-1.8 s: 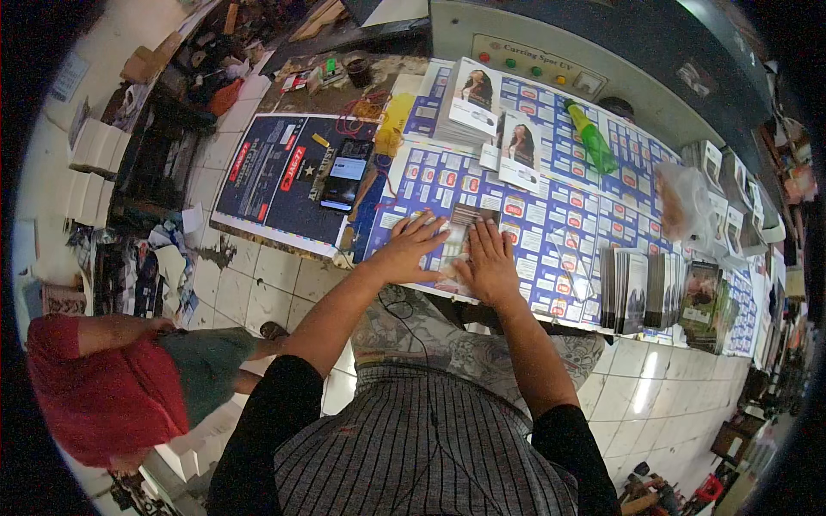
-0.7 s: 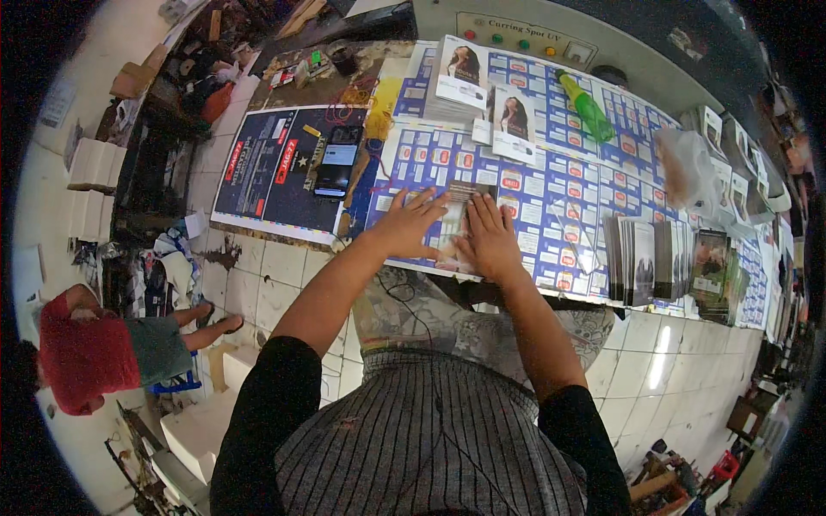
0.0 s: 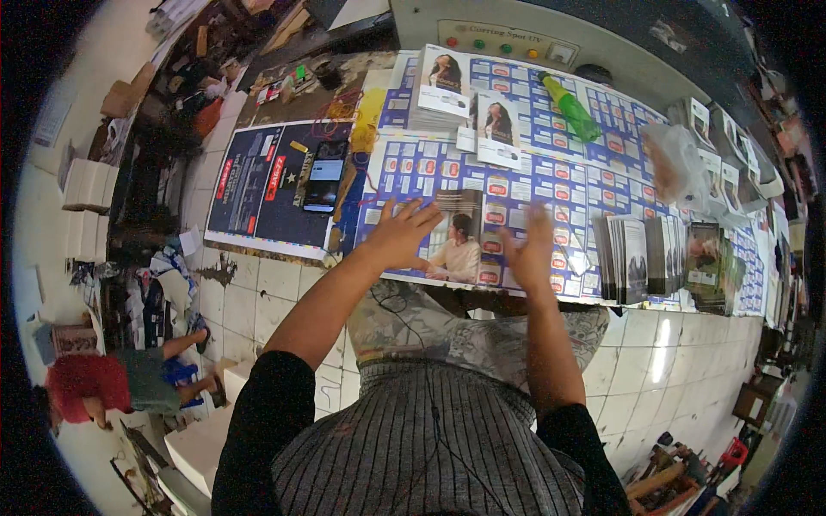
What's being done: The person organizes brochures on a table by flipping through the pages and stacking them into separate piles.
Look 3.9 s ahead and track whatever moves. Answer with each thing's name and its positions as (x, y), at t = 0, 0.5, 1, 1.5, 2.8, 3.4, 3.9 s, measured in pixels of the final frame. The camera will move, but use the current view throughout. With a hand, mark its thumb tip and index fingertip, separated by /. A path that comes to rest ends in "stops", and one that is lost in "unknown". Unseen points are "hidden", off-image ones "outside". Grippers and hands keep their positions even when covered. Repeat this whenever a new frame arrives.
bundle of folded photo brochures: (454, 236) (453, 236) (457, 238) (454, 235) (514, 146) stops
bundle of folded photo brochures: hidden hidden hidden (627, 257) (627, 253) (466, 241) (453, 241)
clear plastic creasing block: (537, 222) (498, 234) (520, 180) (526, 262) (558, 240) stops
left hand: (425, 267)/(442, 212) (419, 270)/(449, 216) (419, 271)/(451, 216) (417, 269)/(449, 214) (431, 260)/(431, 211) (458, 240)/(467, 241) (442, 241)/(457, 238)
right hand: (501, 228)/(528, 201) (487, 251)/(496, 220) (502, 192)/(511, 166) (517, 268)/(513, 242) (588, 213)/(622, 206) (476, 263)/(485, 232) (469, 260)/(487, 229)

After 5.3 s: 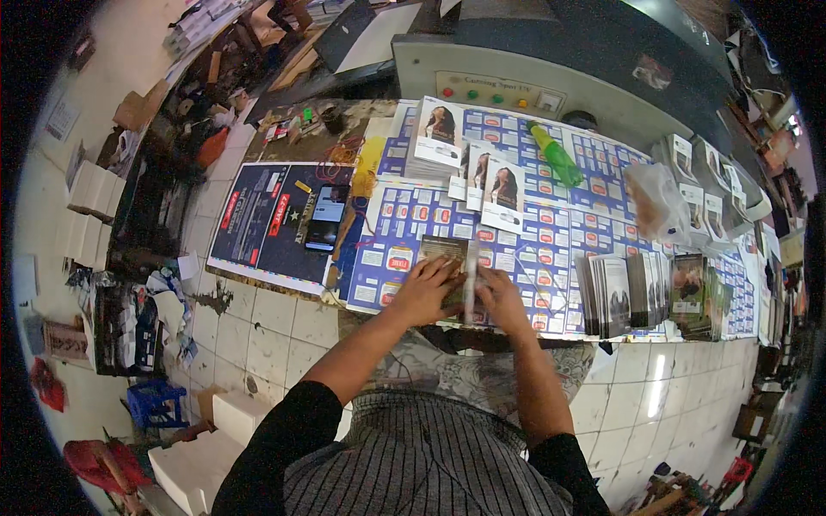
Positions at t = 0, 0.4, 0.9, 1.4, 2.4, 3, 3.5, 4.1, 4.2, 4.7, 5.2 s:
bundle of folded photo brochures: (462, 280) (447, 278) (440, 280) (436, 279) (437, 278) (439, 279) (437, 282) (437, 277) (437, 278) (437, 278) (451, 258)
clear plastic creasing block: (535, 279) (535, 279) (535, 279) (535, 279) (535, 279) (519, 278) (496, 244) (475, 277) (467, 303) (532, 275) (532, 275)
left hand: (458, 302)/(463, 270) (413, 282)/(414, 257) (415, 286)/(420, 254) (416, 303)/(422, 263) (413, 306)/(420, 263) (412, 306)/(431, 268) (409, 308)/(428, 268) (409, 304)/(430, 263) (410, 305)/(430, 263) (409, 303)/(419, 266) (418, 304)/(419, 263)
right hand: (479, 280)/(478, 269) (456, 280)/(464, 254) (441, 280)/(449, 252) (438, 281)/(448, 251) (440, 277)/(449, 250) (506, 293)/(518, 269) (487, 251)/(486, 230) (480, 281)/(471, 258) (475, 311)/(461, 291) (452, 282)/(467, 272) (459, 281)/(467, 268)

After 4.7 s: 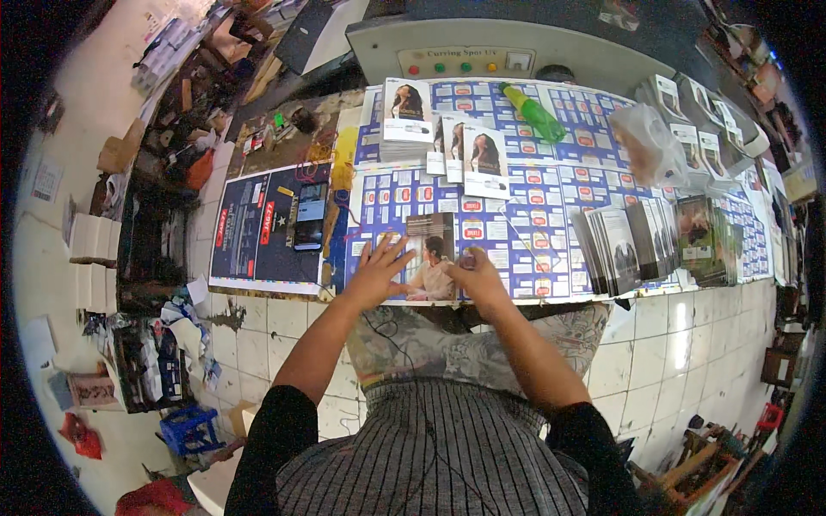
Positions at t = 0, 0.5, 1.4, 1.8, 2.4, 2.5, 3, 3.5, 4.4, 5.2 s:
bundle of folded photo brochures: (431, 258) (441, 235) (483, 158) stops
bundle of folded photo brochures: (619, 249) (619, 249) (611, 244) (609, 250) (435, 249) (431, 260) (410, 255) (446, 259) stops
left hand: (409, 288)/(412, 249) (417, 287)/(412, 246) (417, 279)/(410, 246) (444, 291)/(440, 262) (424, 255)/(435, 251) (413, 264)/(426, 259) (370, 253)/(413, 242) (422, 250)/(405, 232) (441, 268)/(446, 241) (434, 267)/(440, 246)
right hand: (446, 260)/(462, 247) (454, 258)/(461, 243) (600, 278)/(608, 251) (592, 263)/(610, 242) (440, 288)/(439, 255) (457, 262)/(472, 226) (439, 282)/(436, 261) (478, 248)/(484, 241) (464, 256)/(463, 232) (457, 254)/(458, 225)

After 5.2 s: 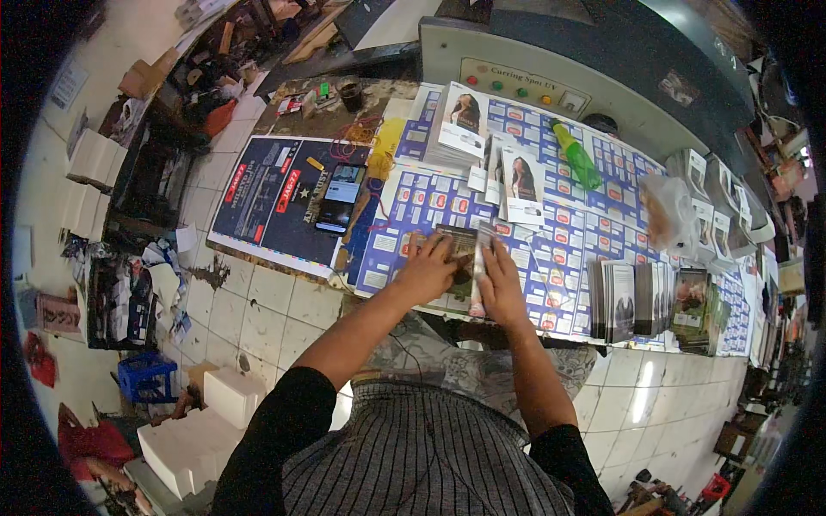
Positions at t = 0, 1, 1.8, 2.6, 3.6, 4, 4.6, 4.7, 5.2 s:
bundle of folded photo brochures: (470, 272) (454, 270) stops
clear plastic creasing block: hidden hidden hidden hidden hidden hidden (551, 267) (545, 274) (501, 240)
left hand: (447, 277)/(457, 258) (428, 281)/(435, 249) (428, 290)/(434, 247) unknown
right hand: (478, 271)/(485, 244) (446, 272)/(451, 242) (446, 279)/(461, 240) (447, 277)/(461, 240) (450, 270)/(460, 239) (449, 269)/(460, 238) (537, 276)/(560, 260) (533, 278)/(554, 258) (498, 251)/(501, 226)

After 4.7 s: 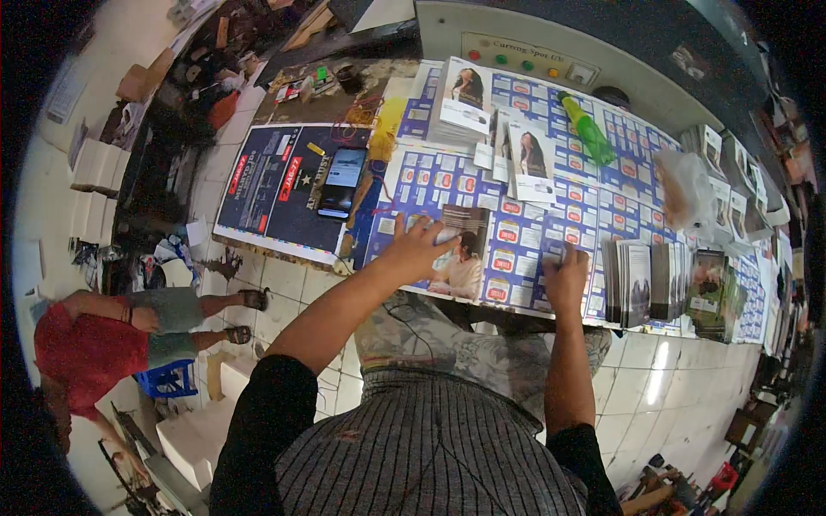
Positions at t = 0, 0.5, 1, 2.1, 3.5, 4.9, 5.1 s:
bundle of folded photo brochures: (460, 252) (461, 254) (459, 252) (459, 252) (554, 166) stops
bundle of folded photo brochures: (638, 284) (638, 284) (638, 284) (638, 284) (634, 278) (471, 277) (484, 260)
clear plastic creasing block: (559, 255) (513, 220) (508, 218) hidden hidden hidden hidden
left hand: (438, 276)/(456, 237) (434, 276)/(457, 239) (433, 276)/(455, 237) (433, 275)/(443, 239) (431, 271)/(433, 232) (424, 245)/(455, 242) (452, 244)/(457, 234)
right hand: (547, 260)/(568, 239) (509, 232)/(512, 205) (512, 225)/(513, 200) (480, 267)/(491, 253) (610, 290)/(633, 280) (482, 274)/(485, 260) (509, 260)/(512, 251)

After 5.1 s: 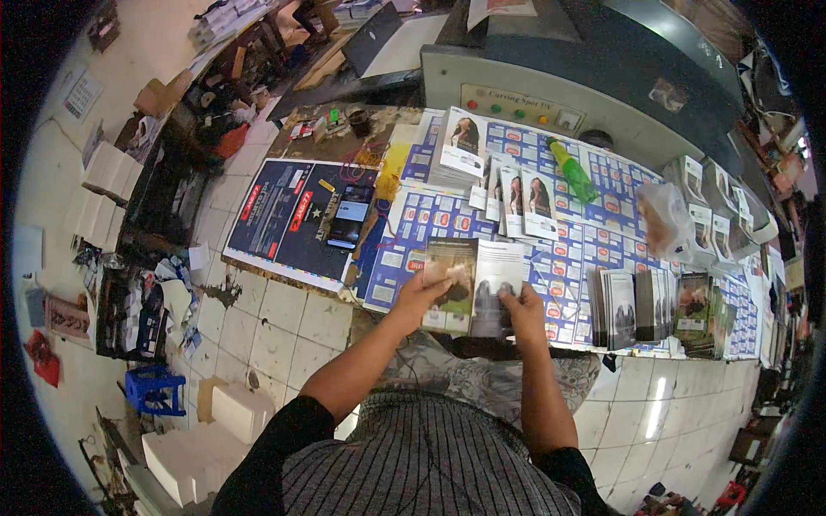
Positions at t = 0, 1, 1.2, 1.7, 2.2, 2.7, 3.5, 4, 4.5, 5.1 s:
bundle of folded photo brochures: (475, 288) (472, 285) (463, 284) stops
clear plastic creasing block: hidden hidden hidden hidden hidden hidden (562, 283) (497, 289) (506, 246) (546, 286)
left hand: (446, 276)/(451, 268) (454, 289)/(460, 265) (432, 286)/(436, 258) (436, 293)/(438, 260) (436, 307)/(439, 264) (433, 306)/(439, 265) (437, 310)/(450, 267) stops
right hand: (498, 290)/(501, 283) (477, 289)/(485, 262) (466, 289)/(475, 257) (450, 289)/(458, 258) (447, 291)/(457, 258) (446, 292)/(456, 260) (548, 287)/(572, 267) (497, 295)/(497, 271) (506, 260)/(506, 237) (523, 300)/(542, 275)

